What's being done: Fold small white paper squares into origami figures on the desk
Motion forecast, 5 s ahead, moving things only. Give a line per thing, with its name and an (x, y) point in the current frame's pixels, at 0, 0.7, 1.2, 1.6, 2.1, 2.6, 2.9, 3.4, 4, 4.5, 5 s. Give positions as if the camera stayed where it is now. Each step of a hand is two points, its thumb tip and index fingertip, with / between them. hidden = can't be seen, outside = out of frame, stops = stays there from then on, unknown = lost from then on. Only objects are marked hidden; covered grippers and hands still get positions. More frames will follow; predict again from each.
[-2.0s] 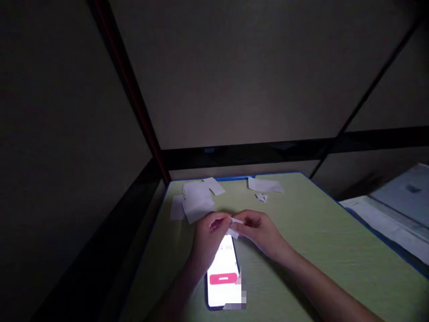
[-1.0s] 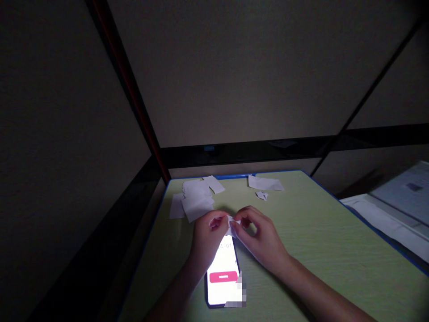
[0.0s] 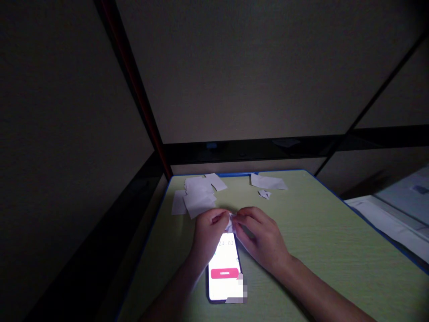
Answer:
small folded white paper: (230, 223) (235, 223) (235, 225) (236, 225) (235, 227) (237, 231) (237, 231) (235, 231) (233, 221) stops
right hand: (238, 226)/(232, 223) (233, 220)/(237, 223) (234, 220)/(237, 225) (234, 220)/(236, 226) (233, 223)/(239, 229) (235, 224)/(243, 231) (235, 223)/(242, 231) (235, 226)/(242, 234) (236, 229)/(236, 221) stops

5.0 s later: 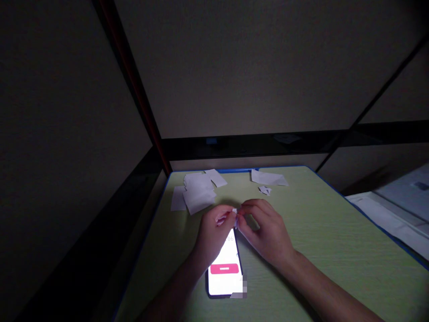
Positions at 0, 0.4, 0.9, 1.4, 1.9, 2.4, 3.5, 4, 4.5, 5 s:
left hand: (236, 214)/(237, 214) (235, 213)/(238, 222) (233, 211)/(236, 216) (230, 209)/(232, 213) (233, 213)/(235, 220) (233, 214)/(237, 219) (230, 211)/(233, 214) (234, 213)/(236, 215) (230, 210)/(230, 214) (225, 210)/(230, 207)
right hand: (242, 217)/(238, 218) (239, 219)/(236, 218) (237, 214)/(239, 215) (236, 216)/(237, 217) (237, 216)/(238, 216) (238, 215)/(239, 217) (235, 218)/(235, 219) (236, 216)/(240, 222) (239, 214)/(239, 219) (242, 208)/(245, 215)

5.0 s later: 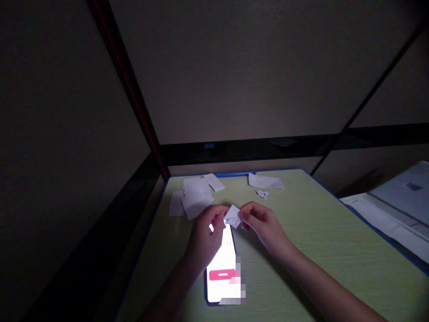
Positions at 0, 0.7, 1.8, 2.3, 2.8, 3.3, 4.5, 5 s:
small folded white paper: (233, 216) (235, 218) (236, 223) (237, 224) stops
left hand: (223, 215)/(228, 211) (225, 221)/(232, 216) (228, 224)/(229, 230) (229, 225)/(233, 227) (231, 225)/(235, 228) (232, 222)/(235, 225) (238, 224)/(235, 221) (236, 223)/(235, 221)
right hand: (240, 212)/(243, 219) (240, 214)/(242, 219) (237, 220)/(237, 223) (239, 222)/(238, 224) (241, 221)/(240, 223) (243, 223)/(240, 226) (237, 220)/(240, 225) (239, 217)/(240, 224)

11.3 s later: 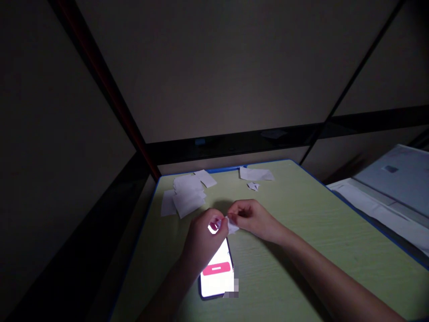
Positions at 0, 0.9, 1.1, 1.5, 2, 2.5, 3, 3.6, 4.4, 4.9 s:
left hand: (223, 220)/(223, 223) (226, 220)/(227, 224) (225, 220)/(226, 224) (226, 221)/(227, 226) (227, 219)/(226, 223) (223, 227)/(227, 226) (223, 226)/(230, 228) (224, 226)/(229, 228) (221, 217)/(219, 217) (223, 216)/(221, 221)
right hand: (230, 219)/(230, 221) (232, 225)/(231, 225) (232, 224)/(230, 227) (235, 226)/(231, 227) (233, 229)/(231, 229) (232, 226)/(232, 228) (232, 224)/(232, 228) (233, 227)/(233, 229) (228, 220)/(225, 220) (228, 217)/(224, 218)

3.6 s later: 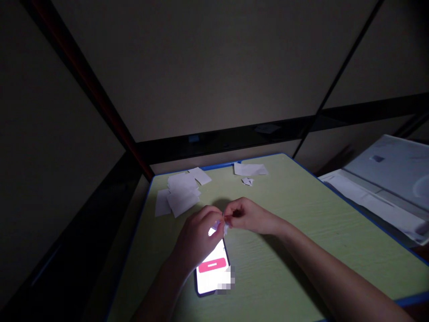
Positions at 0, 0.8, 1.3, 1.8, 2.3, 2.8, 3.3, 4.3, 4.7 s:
small folded white paper: (223, 225) (220, 218) (222, 217) (223, 217) (222, 214) (223, 216) (222, 223) (217, 214) (217, 214)
left hand: (220, 224)/(225, 225) (216, 214)/(215, 214) (218, 214)/(216, 218) (217, 214)/(218, 218) (214, 214)/(213, 211) (216, 218)/(220, 218) (218, 215)/(219, 222) (216, 214)/(218, 217) (214, 216)/(217, 219)
right hand: (229, 224)/(228, 226) (223, 217)/(221, 217) (223, 214)/(219, 215) (224, 209)/(219, 215) (224, 211)/(220, 214) (223, 212)/(218, 215) (221, 214)/(219, 213) (222, 217)/(221, 218) (222, 218)/(220, 219)

